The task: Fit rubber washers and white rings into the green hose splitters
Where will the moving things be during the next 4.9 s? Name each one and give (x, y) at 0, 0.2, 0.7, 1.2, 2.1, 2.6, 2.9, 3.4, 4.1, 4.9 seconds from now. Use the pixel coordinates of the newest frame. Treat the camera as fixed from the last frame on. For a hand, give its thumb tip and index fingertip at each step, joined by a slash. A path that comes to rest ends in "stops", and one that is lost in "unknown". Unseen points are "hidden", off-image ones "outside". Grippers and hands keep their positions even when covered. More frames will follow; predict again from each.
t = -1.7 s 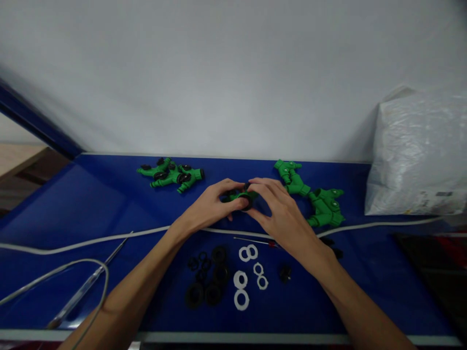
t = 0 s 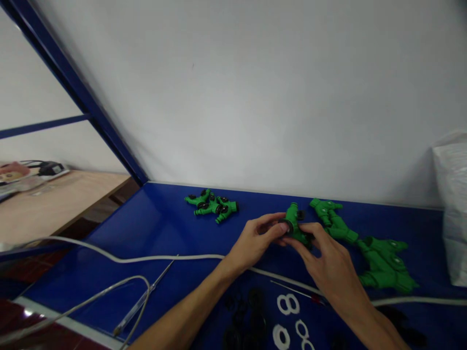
green hose splitter with black knobs and collar: (294, 224) (293, 218) (289, 219) (284, 226) (212, 229) stops
green hose splitter body: (340, 229) (340, 229) (340, 229) (340, 229) (340, 229) (340, 229) (337, 231) (353, 210) (268, 220) (270, 222)
left hand: (292, 225)/(293, 216) (286, 219)/(292, 215) (286, 226)/(291, 223) (264, 216)/(275, 215) (290, 264)/(299, 267) (255, 218)/(255, 235) (268, 221)/(262, 241) (291, 232)/(289, 223) (286, 222)/(287, 219) (283, 219)/(281, 217)
right hand: (290, 235)/(293, 234) (291, 234)/(292, 231) (295, 231)/(295, 224) (290, 234)/(290, 228) (270, 234)/(255, 223) (331, 228)/(331, 217) (335, 235)/(329, 223) (365, 221)/(360, 210) (309, 253)/(310, 259) outside/(410, 329)

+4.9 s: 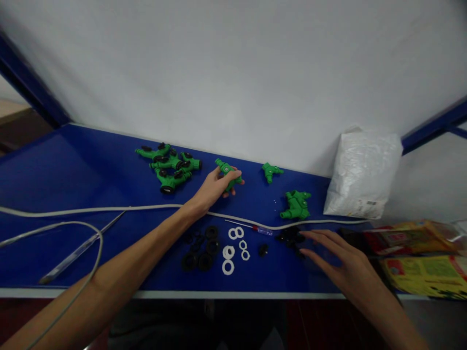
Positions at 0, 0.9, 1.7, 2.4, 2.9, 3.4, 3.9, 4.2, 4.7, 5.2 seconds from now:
green hose splitter body: (230, 175) (230, 175) (231, 179) (237, 176) (240, 178) (238, 178) (240, 179) (239, 181) (238, 185) (237, 189)
small black valve knob: hidden (290, 249) (254, 172) (257, 172) (253, 175) (246, 178) (247, 180) (246, 182) (245, 183) (243, 186)
left hand: (242, 172)/(240, 172) (243, 173)/(240, 172) (240, 165)/(242, 173) (244, 176)/(242, 173) (246, 179)/(247, 177) (243, 181)/(242, 175) (242, 185)/(243, 178) (242, 185)/(244, 175) (236, 176)/(246, 174) (240, 175)/(249, 178)
right hand: (305, 249)/(301, 233) (285, 254)/(287, 246) (250, 174)/(250, 169) (258, 173)/(253, 167) (252, 176)/(252, 175) (244, 183)/(244, 174) (244, 185)/(242, 182) (249, 185)/(242, 181) (246, 187)/(243, 190) (243, 188)/(243, 193)

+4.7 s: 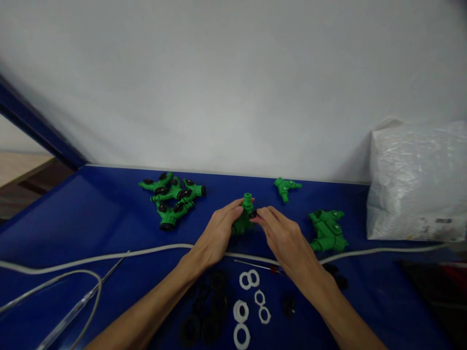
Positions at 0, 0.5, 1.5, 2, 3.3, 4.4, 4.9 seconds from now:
green hose splitter body: (244, 217) (244, 222) (245, 222) (243, 218) (239, 218) (232, 215) (234, 216)
small black valve knob: (253, 213) (252, 215) (252, 216) (252, 216) hidden (236, 203) (239, 204)
screwdriver with red and blue handle: (270, 268) (270, 268) (270, 268) (270, 268) (271, 269) (270, 183) (260, 182)
left hand: (241, 207)/(254, 200) (246, 206)/(258, 204) (255, 213)/(260, 206) (254, 210)/(255, 206) (250, 205)/(249, 199) (235, 194)/(244, 198) (234, 198)/(245, 198)
right hand: (255, 218)/(252, 221) (252, 220)/(254, 223) (253, 216)/(260, 236) (255, 219)/(254, 230) (268, 252)/(263, 253) (264, 192)/(262, 189) (253, 186)/(256, 179)

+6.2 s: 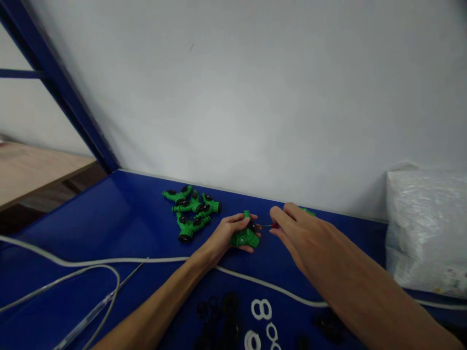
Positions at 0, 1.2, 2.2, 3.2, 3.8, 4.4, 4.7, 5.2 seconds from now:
small black valve knob: (252, 226) (254, 229) (253, 229) (255, 231) (254, 231) (254, 231) (253, 231) (256, 236)
screwdriver with red and blue handle: (272, 225) (273, 231) (274, 239) (272, 236) (285, 239) (275, 241) (278, 239) (287, 243)
left hand: (255, 219)/(258, 217) (255, 225)/(262, 224) (254, 223)/(259, 226) (259, 226)/(260, 226) (259, 222)/(259, 224) (258, 225)/(258, 226) (258, 224)/(257, 225) (259, 229)/(261, 228)
right hand: (277, 230)/(264, 224) (293, 243)/(263, 221) (278, 243)/(258, 225) (291, 243)/(276, 243) (297, 245)/(280, 233) (290, 246)/(279, 250) (282, 241)/(289, 248) (303, 253)/(283, 240)

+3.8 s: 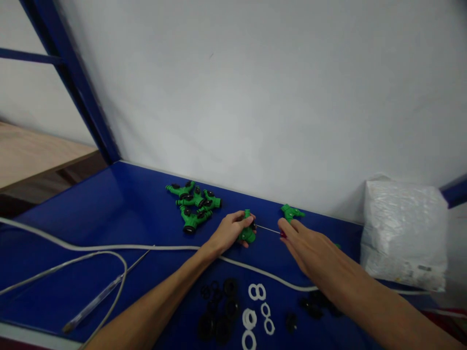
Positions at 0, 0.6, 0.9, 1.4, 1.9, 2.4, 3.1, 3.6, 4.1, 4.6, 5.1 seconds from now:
right hand: (290, 238)/(276, 227) (285, 237)/(276, 240) (278, 233)/(283, 240) (295, 244)/(278, 233) (283, 239)/(285, 240) (279, 239)/(282, 240) (290, 240)/(280, 239) (279, 234)/(288, 243) (278, 235)/(281, 241) (304, 246)/(279, 243) (281, 240)/(282, 241)

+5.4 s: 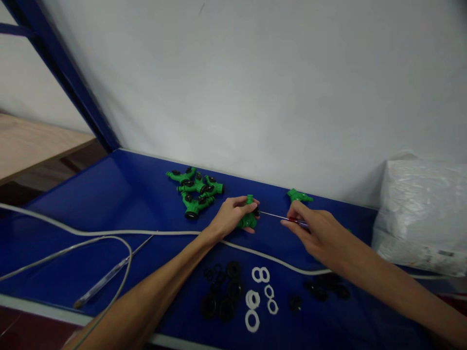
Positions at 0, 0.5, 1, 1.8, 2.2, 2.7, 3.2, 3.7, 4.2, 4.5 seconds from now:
green hose splitter body: (249, 218) (249, 218) (248, 217) (248, 218) (249, 217) (251, 215) (255, 219) (258, 221) stops
small black valve knob: (256, 211) (257, 212) (256, 210) (256, 211) (257, 211) (259, 208) (262, 208) (264, 210) stops
screwdriver with red and blue handle: (289, 219) (287, 222) (277, 215) (288, 218) (288, 221) (301, 234) (325, 311) (341, 302) (343, 306) (339, 300)
left hand: (260, 205)/(260, 204) (261, 206)/(262, 204) (258, 204)/(260, 204) (261, 205)/(261, 204) (262, 205)/(262, 203) (263, 203)/(264, 201) (265, 210)/(267, 208) (268, 213)/(269, 210) stops
right hand: (284, 220)/(290, 224) (280, 219)/(290, 232) (308, 229)/(281, 220) (288, 221)/(288, 225) (283, 222)/(286, 226) (304, 243)/(309, 258) (315, 315)/(309, 306) (324, 301)/(320, 293) (323, 308)/(328, 307) (315, 306)/(321, 300)

